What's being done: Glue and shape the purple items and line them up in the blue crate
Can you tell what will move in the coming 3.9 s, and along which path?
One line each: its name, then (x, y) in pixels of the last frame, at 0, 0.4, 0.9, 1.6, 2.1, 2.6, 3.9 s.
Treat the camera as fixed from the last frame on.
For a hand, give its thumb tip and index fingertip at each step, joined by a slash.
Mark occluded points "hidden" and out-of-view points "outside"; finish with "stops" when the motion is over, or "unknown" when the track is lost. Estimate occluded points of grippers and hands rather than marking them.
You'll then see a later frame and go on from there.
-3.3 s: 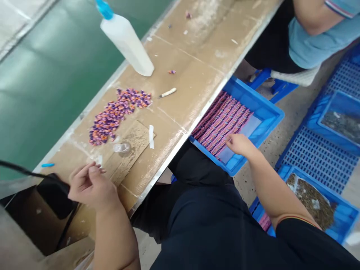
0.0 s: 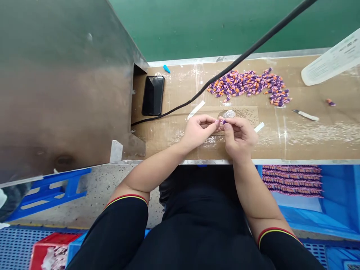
small purple and orange doll body: (223, 122) (224, 121) (223, 121) (223, 122) (223, 122) (242, 123) hidden
small pink plastic piece: (217, 121) (219, 117) (220, 120) (222, 120) (222, 121) (239, 123) hidden
left hand: (228, 124)/(220, 124) (221, 118)/(217, 118) (223, 122)/(219, 120) (222, 127)/(225, 124) (225, 128)/(225, 123) (230, 132)/(232, 119) (205, 119)/(204, 105)
right hand: (223, 125)/(221, 119) (223, 124)/(222, 120) (223, 124)/(220, 122) (223, 124)/(221, 122) (225, 125)/(222, 122) (241, 125)/(240, 119) (260, 192)/(254, 191)

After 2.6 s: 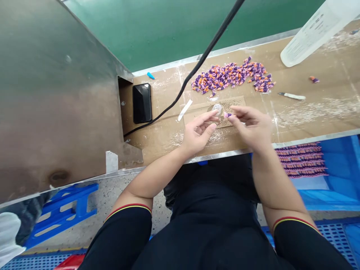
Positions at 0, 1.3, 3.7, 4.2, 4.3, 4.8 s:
left hand: (217, 125)/(218, 112) (194, 117)/(190, 104) unknown
right hand: (229, 116)/(227, 111) (264, 181)/(258, 180) (232, 98)/(223, 93) (225, 89)/(218, 83) (230, 91)/(224, 87) (221, 105)/(218, 106)

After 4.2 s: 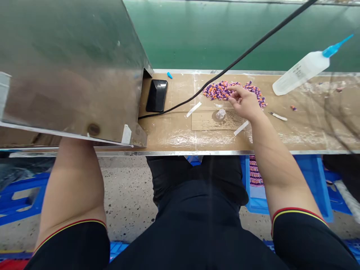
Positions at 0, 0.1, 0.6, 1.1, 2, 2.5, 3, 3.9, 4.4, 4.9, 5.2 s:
small purple and orange doll body: hidden hidden (224, 112) (229, 112) (219, 115) (218, 117) (220, 116) (278, 134) (252, 185) hidden hidden
small pink plastic piece: hidden hidden (194, 139) (211, 109) (217, 113) (218, 116) (219, 115) hidden hidden hidden hidden
right hand: (230, 100)/(225, 94) (234, 101)/(229, 98) (226, 111)/(222, 112) (231, 111)/(228, 110) (219, 118)/(216, 116) (218, 118)/(216, 119) (218, 119)/(217, 119) (273, 133)/(274, 132) (254, 188)/(249, 188) (250, 188)/(245, 187) (250, 188)/(244, 188)

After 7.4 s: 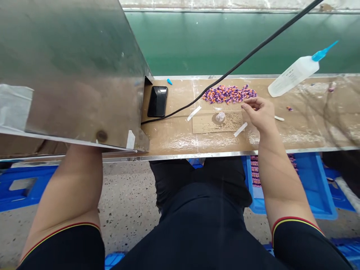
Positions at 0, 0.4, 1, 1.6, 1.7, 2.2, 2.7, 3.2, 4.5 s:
small purple and orange doll body: (242, 104) (223, 114) (236, 109) (237, 123) (235, 123) (230, 124) (226, 123) (226, 124) (238, 128)
small pink plastic piece: hidden hidden hidden (226, 122) (224, 121) (223, 123) (225, 121) (225, 123) (236, 127)
right hand: (241, 105)/(240, 103) (224, 114)/(222, 113) (235, 109)/(234, 110) (239, 122)/(236, 122) (237, 124)/(234, 123) (232, 126)/(229, 123) (226, 125)/(223, 124) (225, 125)/(222, 125) (239, 129)/(238, 127)

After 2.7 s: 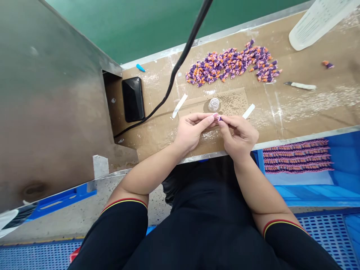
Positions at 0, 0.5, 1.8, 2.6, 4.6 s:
small purple and orange doll body: (219, 119) (218, 119) (237, 122) hidden hidden
small pink plastic piece: (216, 116) (217, 118) (234, 120) hidden hidden
left hand: (219, 116)/(214, 116) (222, 121)/(219, 119) (223, 125)/(224, 116) (221, 118)/(218, 115) unknown
right hand: (219, 121)/(216, 119) (218, 121)/(215, 119) (239, 124)/(237, 120) (269, 178)/(264, 179) (283, 173)/(278, 176)

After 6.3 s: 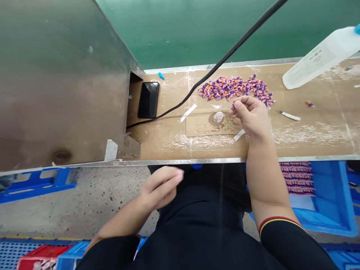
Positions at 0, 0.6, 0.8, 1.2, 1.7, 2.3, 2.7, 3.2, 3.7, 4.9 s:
small purple and orange doll body: (233, 106) (225, 111) (227, 114) (223, 114) (222, 116) (219, 122) (218, 124) (218, 124) (217, 124) (229, 126)
small pink plastic piece: (181, 174) (207, 115) (208, 115) (207, 116) (211, 115) (212, 121) (214, 121) (215, 122) (216, 123) (227, 126)
left hand: (181, 176)/(191, 173) (210, 116)/(214, 110) (211, 117)/(214, 110) (211, 116)/(215, 111) (214, 114)/(214, 115) (219, 123)/(213, 123) (217, 121)/(215, 122) (217, 123)/(215, 123) (219, 126)/(217, 127) (217, 126)/(219, 124)
right hand: (230, 100)/(230, 103) (224, 112)/(224, 110) (225, 111)/(225, 113) (225, 114)/(221, 114) (223, 115)/(219, 116) (217, 123)/(218, 122) (218, 126)/(218, 123) (217, 126)/(216, 124) (217, 126)/(216, 125) (229, 128)/(227, 126)

